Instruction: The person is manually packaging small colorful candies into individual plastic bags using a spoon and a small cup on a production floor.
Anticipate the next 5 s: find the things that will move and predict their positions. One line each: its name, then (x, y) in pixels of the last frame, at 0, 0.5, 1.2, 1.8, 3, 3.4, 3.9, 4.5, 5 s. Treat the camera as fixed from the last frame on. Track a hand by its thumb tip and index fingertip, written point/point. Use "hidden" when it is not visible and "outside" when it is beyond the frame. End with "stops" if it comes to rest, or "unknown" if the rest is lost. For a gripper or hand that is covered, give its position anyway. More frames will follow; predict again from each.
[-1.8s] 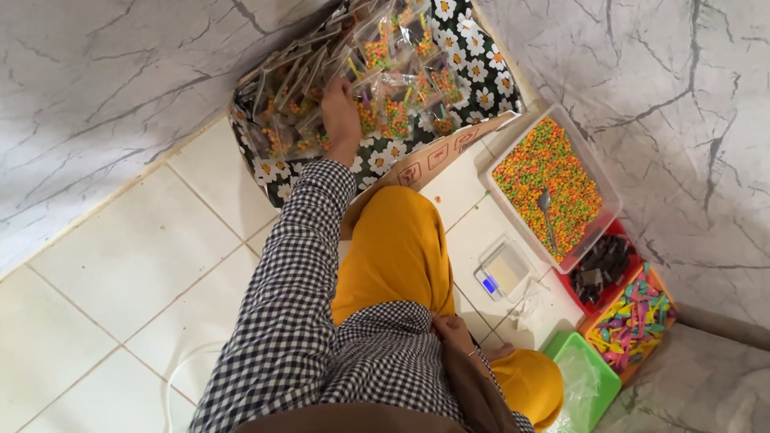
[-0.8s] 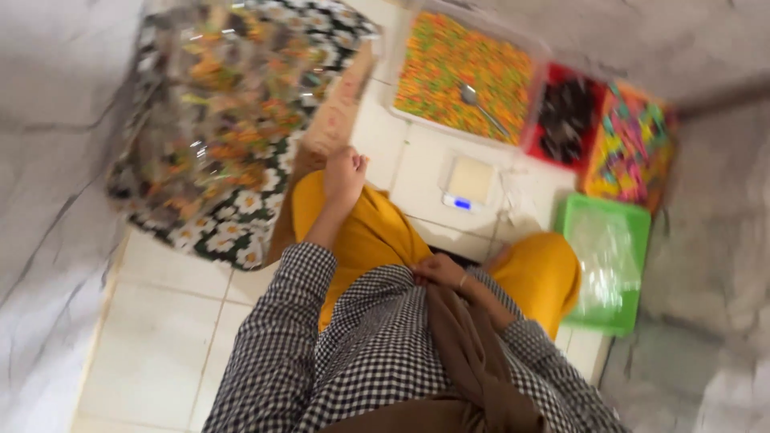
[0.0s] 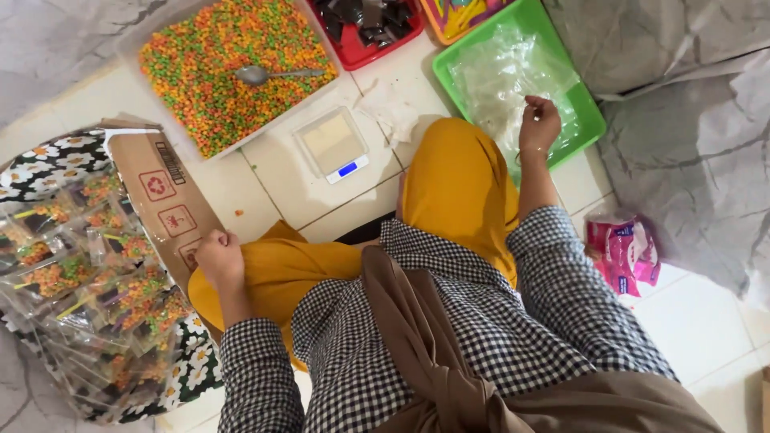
clear plastic zip bag: hidden hidden (502, 92) (480, 81) (317, 178) (335, 205) (330, 206) (334, 201) (334, 195)
left hand: (228, 235)/(227, 249) (223, 230)/(215, 246) (218, 233)/(220, 249) (225, 238)/(224, 253) (297, 187)/(230, 190) (377, 243)/(327, 174) (361, 227)/(308, 173) (357, 222)/(306, 166) (351, 217)/(315, 167)
right hand: (528, 108)/(528, 100) (507, 128)/(531, 107) (488, 112)/(505, 87) (501, 69)/(504, 65) (362, 190)/(363, 165) (344, 213)/(337, 183) (344, 201)/(340, 193) (341, 208)/(333, 186) (347, 196)/(344, 187)

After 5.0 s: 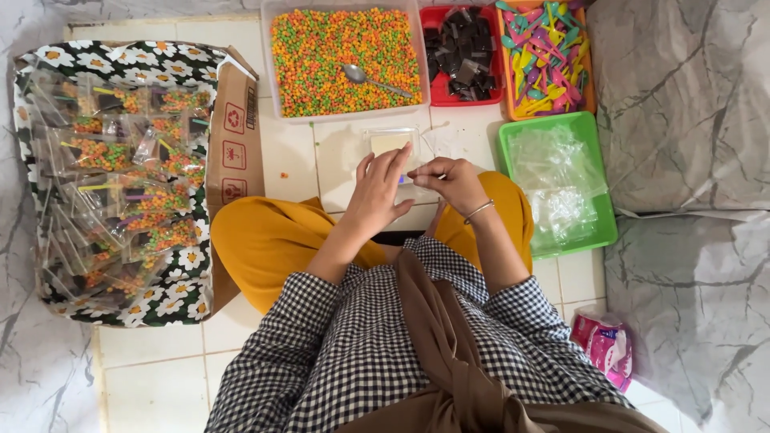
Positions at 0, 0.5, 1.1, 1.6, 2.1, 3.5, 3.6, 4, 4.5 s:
clear plastic zip bag: (407, 178) (406, 177) (409, 177) (459, 160) (484, 134) (488, 122) (488, 122) (490, 126) (496, 117)
left hand: (411, 203)/(410, 145) (400, 196)/(400, 157) (408, 198)/(401, 158) (461, 178)/(469, 138) (493, 149)/(499, 108) (496, 135)/(497, 98) (496, 136)/(497, 98) (496, 140)/(495, 102) (504, 138)/(509, 94)
right hand: (416, 184)/(415, 176) (422, 180)/(418, 174) (424, 178)/(423, 179) (468, 156)/(466, 155) (513, 121)/(511, 112) (521, 80)/(513, 81) (515, 81)/(510, 87) (525, 73)/(516, 78) (549, 98)/(552, 102)

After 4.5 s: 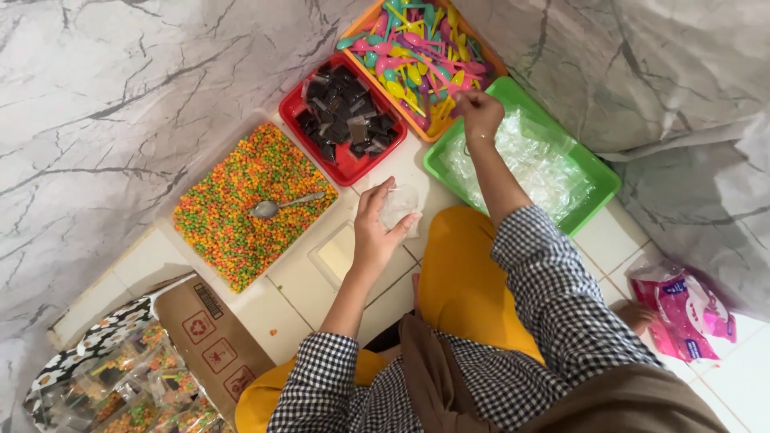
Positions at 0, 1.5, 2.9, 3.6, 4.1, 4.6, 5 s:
clear plastic zip bag: (398, 206) (370, 313) (272, 356) (234, 323) (225, 311) (228, 317) (242, 305)
small pink plastic spoon: (461, 91) (366, 320) (274, 356) (236, 319) (226, 307) (229, 311) (241, 303)
metal spoon: (283, 204) (283, 204) (283, 204) (283, 204) (271, 188) (254, 201) (292, 203)
left hand: (420, 216)/(394, 177) (398, 309)/(353, 280) (290, 347)/(250, 341) (256, 314)/(209, 310) (248, 302)/(201, 295) (251, 309)/(206, 302) (264, 297)/(216, 291)
right hand: (455, 97)/(461, 96) (377, 305)/(375, 303) (300, 267)/(297, 263) (321, 203)/(315, 191) (298, 189)/(303, 184) (291, 203)/(279, 199) (325, 210)/(313, 205)

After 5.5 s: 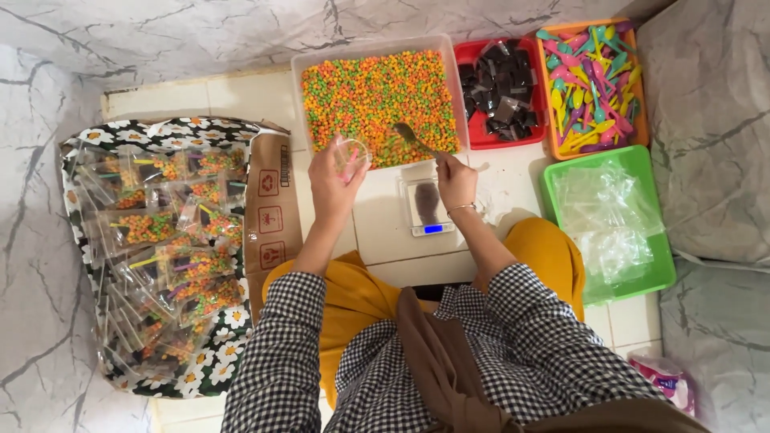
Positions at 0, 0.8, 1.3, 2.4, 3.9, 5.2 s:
clear plastic zip bag: (351, 158) (353, 134) (359, 123) (332, 123) (349, 117) (365, 107)
metal spoon: (419, 142) (413, 132) (401, 123) (387, 151) (405, 113) (399, 101)
left hand: (371, 165)/(340, 134) (362, 154)/(342, 120) (375, 142)/(346, 108) (350, 128)/(320, 105) (364, 123)/(338, 102) (378, 116)/(347, 88)
right hand: (441, 164)/(438, 154) (444, 150)/(441, 143) (438, 146)/(435, 136) (406, 162)/(401, 154) (437, 136)/(434, 125) (447, 129)/(440, 114)

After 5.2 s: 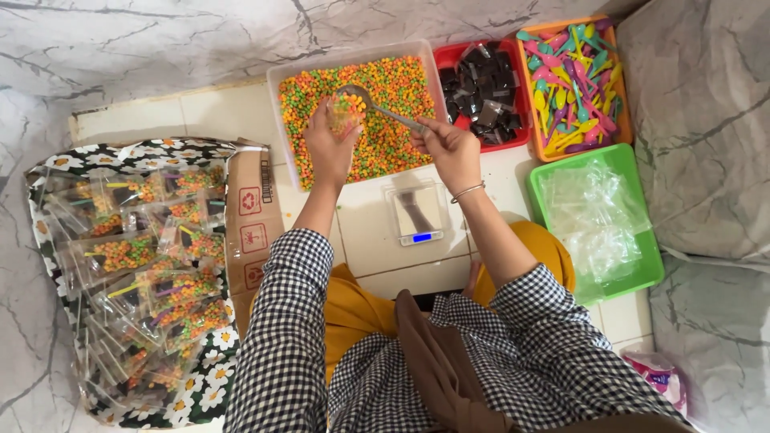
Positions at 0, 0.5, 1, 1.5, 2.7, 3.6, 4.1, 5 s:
clear plastic zip bag: (345, 115) (326, 124) (327, 129) (340, 121) (320, 113) (347, 112) (348, 110) (358, 125)
metal spoon: (379, 108) (396, 130) (384, 161) (386, 105) (369, 155) (388, 97) (383, 97) (391, 139)
left hand: (359, 124)/(326, 97) (338, 123)/(318, 109) (345, 133)/(311, 111) (360, 125)/(326, 102) (339, 111)/(301, 97) (360, 115)/(325, 93) (366, 113)/(329, 90) (359, 101)/(332, 89)
right hand: (428, 134)/(420, 120) (427, 149)/(422, 138) (409, 168)/(406, 164) (435, 129)/(429, 116) (393, 168)/(388, 163) (440, 119)/(434, 106) (436, 121)/(428, 105) (397, 152)/(401, 133)

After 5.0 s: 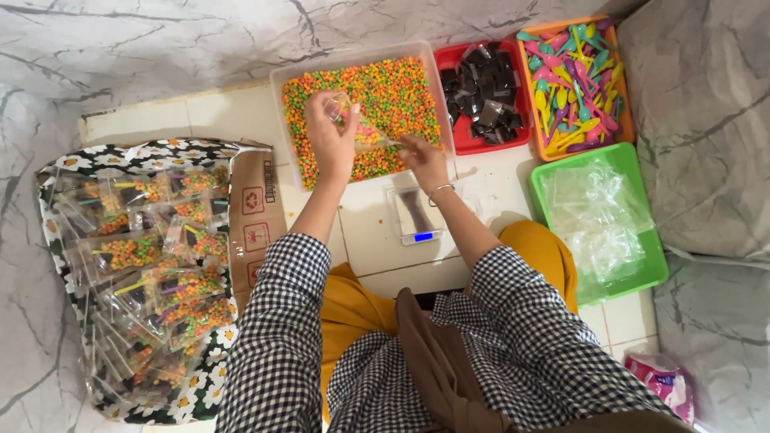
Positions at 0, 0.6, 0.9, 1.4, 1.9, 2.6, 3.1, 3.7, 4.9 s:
clear plastic zip bag: (359, 127) (373, 137) (371, 138) (373, 147) (381, 181) (393, 219) (413, 235) (412, 252) (416, 260)
small pink plastic spoon: hidden (369, 126) (365, 128) (370, 139) (379, 161) (395, 201) (420, 221) (413, 246) (414, 246)
metal spoon: (391, 142) (396, 159) (399, 169) (399, 169) (399, 169) (399, 169) (399, 169) (399, 169) hidden
left hand: (360, 104)/(333, 92) (377, 113)/(359, 120) (369, 112)/(357, 117) (366, 120)/(362, 125) (399, 159)/(387, 159) (409, 201)/(405, 195) (394, 255)/(379, 247) (405, 257)/(390, 255) (404, 258)/(399, 240)
right hand: (398, 154)/(401, 137) (400, 138)/(395, 149) (377, 171)/(381, 160) (372, 181)/(380, 164) (398, 179)/(398, 180) (421, 200)/(413, 183) (438, 209)/(438, 204) (419, 245)/(425, 243) (441, 229)/(438, 216)

